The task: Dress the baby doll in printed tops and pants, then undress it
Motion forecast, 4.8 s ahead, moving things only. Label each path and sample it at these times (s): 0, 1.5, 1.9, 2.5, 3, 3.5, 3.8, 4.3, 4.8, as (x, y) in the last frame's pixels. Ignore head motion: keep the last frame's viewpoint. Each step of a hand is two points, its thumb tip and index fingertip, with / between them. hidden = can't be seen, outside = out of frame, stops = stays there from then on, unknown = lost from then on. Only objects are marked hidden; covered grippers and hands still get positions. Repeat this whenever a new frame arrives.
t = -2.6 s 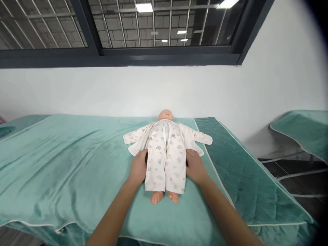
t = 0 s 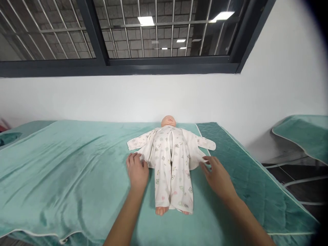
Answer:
left hand: (142, 160)/(143, 155) (152, 137)/(152, 136) (167, 128)/(167, 131) (168, 126)/(169, 128) (170, 124)/(171, 125) (171, 125)/(171, 121) (170, 128)/(170, 121) (167, 127)/(170, 125) (165, 127)/(169, 127)
right hand: (202, 163)/(203, 160) (173, 126)/(174, 127) (170, 128)/(173, 129) (173, 127)/(172, 129) (172, 127)/(171, 125) (171, 130)/(171, 126) (170, 132)/(170, 127) (173, 126)/(170, 127) (173, 127)/(170, 129)

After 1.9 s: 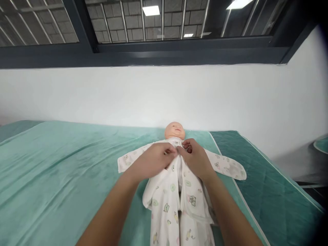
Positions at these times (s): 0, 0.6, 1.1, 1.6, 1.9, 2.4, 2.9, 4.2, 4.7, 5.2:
left hand: (175, 154)/(175, 158) (175, 141)/(176, 144) (178, 140)/(179, 140) (180, 142)/(180, 134) (177, 145)/(178, 133) (173, 143)/(178, 139) (171, 142)/(177, 142) (181, 150)/(180, 152) (179, 152)/(177, 153) (179, 151)/(177, 153)
right hand: (179, 147)/(182, 146) (183, 144)/(180, 145) (181, 144)/(179, 140) (180, 149)/(179, 143) (178, 151)/(179, 143) (182, 143)/(178, 143) (182, 145)/(177, 146) (183, 150)/(183, 154) (183, 155)/(181, 152) (181, 156)/(178, 150)

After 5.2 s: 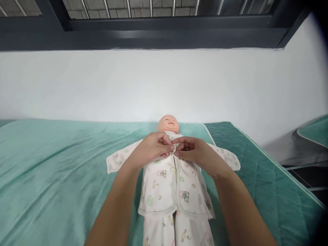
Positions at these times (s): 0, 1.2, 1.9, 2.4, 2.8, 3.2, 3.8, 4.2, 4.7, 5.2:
left hand: (174, 146)/(171, 148) (174, 148)/(170, 148) (175, 169)/(169, 173) (180, 176)/(174, 178) (177, 171)/(173, 174) (178, 170)/(177, 175) (178, 172)/(175, 176) (177, 173)/(174, 177) (174, 173)/(174, 173) (172, 171)/(174, 170)
right hand: (176, 151)/(173, 144) (175, 145)/(172, 146) (180, 172)/(193, 178) (183, 167)/(185, 179) (183, 165)/(182, 176) (182, 167)/(183, 180) (184, 166)/(180, 172) (183, 168)/(179, 172) (183, 168)/(178, 173) (182, 173)/(178, 171)

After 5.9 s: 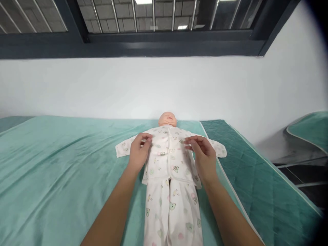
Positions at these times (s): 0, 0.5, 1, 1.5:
left hand: (149, 140)/(151, 137) (117, 152)/(120, 143) (122, 191)/(129, 181) outside
right hand: (193, 140)/(190, 139) (217, 159)/(219, 151) outside/(194, 223) outside

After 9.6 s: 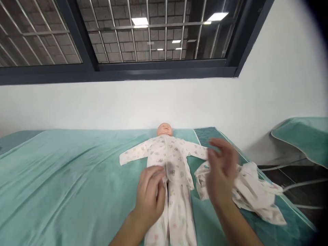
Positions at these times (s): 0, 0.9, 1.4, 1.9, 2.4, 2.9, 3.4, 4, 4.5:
left hand: (160, 181)/(167, 172) (162, 138)/(165, 136) (161, 138)/(167, 135) (165, 145)/(168, 141) (164, 146)/(168, 142) (165, 146)/(168, 142) (165, 145)/(168, 144) (165, 147)/(168, 146) (166, 146)/(166, 147)
right hand: (206, 150)/(208, 140) (171, 140)/(168, 138) (169, 140)/(164, 138) (173, 142)/(171, 138) (173, 146)/(171, 145) (173, 147)/(168, 145) (171, 147)/(166, 145) (172, 148)/(170, 147) (171, 148)/(168, 147)

